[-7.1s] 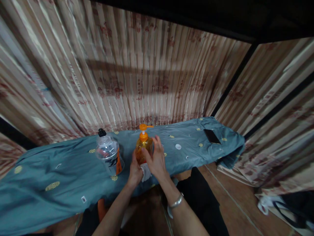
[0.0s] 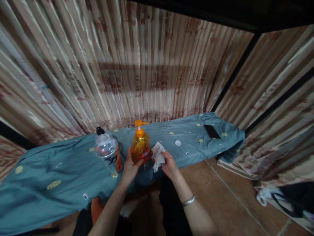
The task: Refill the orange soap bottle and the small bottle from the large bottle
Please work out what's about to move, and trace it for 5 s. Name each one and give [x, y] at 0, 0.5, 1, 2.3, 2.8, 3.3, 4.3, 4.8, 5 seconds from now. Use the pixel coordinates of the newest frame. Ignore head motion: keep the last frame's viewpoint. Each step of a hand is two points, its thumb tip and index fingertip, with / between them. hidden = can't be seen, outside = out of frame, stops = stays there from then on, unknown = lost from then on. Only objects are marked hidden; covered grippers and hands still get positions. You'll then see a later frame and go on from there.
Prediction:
orange soap pump bottle: [141, 145] [140, 144] [156, 134] [174, 120] stops
white tissue: [158, 156] [157, 162] hidden [169, 146] [148, 159] [147, 160] [144, 159] [156, 159] [156, 159]
right hand: [159, 153]/[158, 150] [147, 154]/[151, 149] [149, 144]/[158, 135] [163, 133]/[166, 136] [146, 153]/[148, 156] [146, 146]/[150, 152] [142, 149]/[141, 145] [98, 139]/[101, 132] [100, 137]/[105, 134]

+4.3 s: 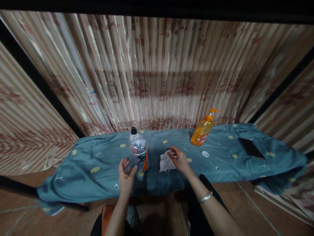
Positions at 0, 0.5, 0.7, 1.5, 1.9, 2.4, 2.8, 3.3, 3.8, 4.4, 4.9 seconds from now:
white tissue: [167, 162] [180, 165] stops
small clear bottle with pink label: [135, 140] [134, 139] [137, 138] [168, 155] [172, 163] [170, 165] [170, 165] [171, 165] stops
black bottle cap: [133, 130] [133, 130] [136, 129] [174, 139] [176, 140] [175, 142] [176, 142] [178, 142] [178, 143] [181, 143] [180, 143]
right hand: [167, 152]/[166, 148] [130, 136]/[132, 130] [132, 134]/[135, 132] [169, 141]/[171, 143] [169, 144]/[169, 144] [175, 146]/[172, 143] [176, 144]/[174, 144] [178, 145]/[173, 142] [178, 145]/[174, 141] [181, 146]/[175, 142] [178, 147]/[177, 144]

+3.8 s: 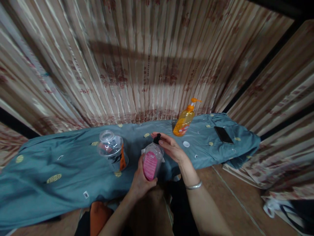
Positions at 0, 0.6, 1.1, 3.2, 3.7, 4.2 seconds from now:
small clear bottle with pink label: [152, 161] [153, 161] [154, 161] [164, 139] [154, 141] [154, 141]
black bottle cap: [157, 138] [160, 138] [160, 138] hidden [171, 146] [171, 146]
large clear bottle with orange label: [114, 151] [114, 151] [114, 151] [114, 151] [113, 150] [121, 146]
left hand: [155, 177]/[145, 154] [155, 177]/[146, 154] [156, 178]/[146, 154] [108, 167]/[102, 166] [123, 159]/[110, 153] [125, 160]/[115, 153]
right hand: [157, 141]/[154, 136] [160, 141]/[155, 138] [157, 143]/[157, 139] [160, 142]/[163, 141] [150, 151]/[156, 145] [153, 154]/[156, 148]

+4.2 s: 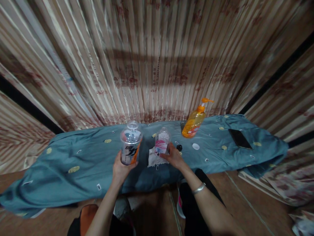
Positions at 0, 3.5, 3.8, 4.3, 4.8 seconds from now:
large clear bottle with orange label: [130, 144] [131, 149] [133, 150] [130, 151] [126, 152]
left hand: [134, 158]/[125, 150] [116, 160]/[120, 156] [118, 159]/[123, 155] unknown
right hand: [161, 154]/[164, 148] [160, 152]/[164, 143] stops

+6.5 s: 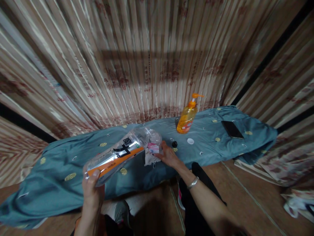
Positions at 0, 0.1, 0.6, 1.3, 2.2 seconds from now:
left hand: [101, 166]/[97, 159] [102, 165]/[97, 157] [100, 161]/[96, 154] [99, 158]/[93, 153] [105, 166]/[90, 154]

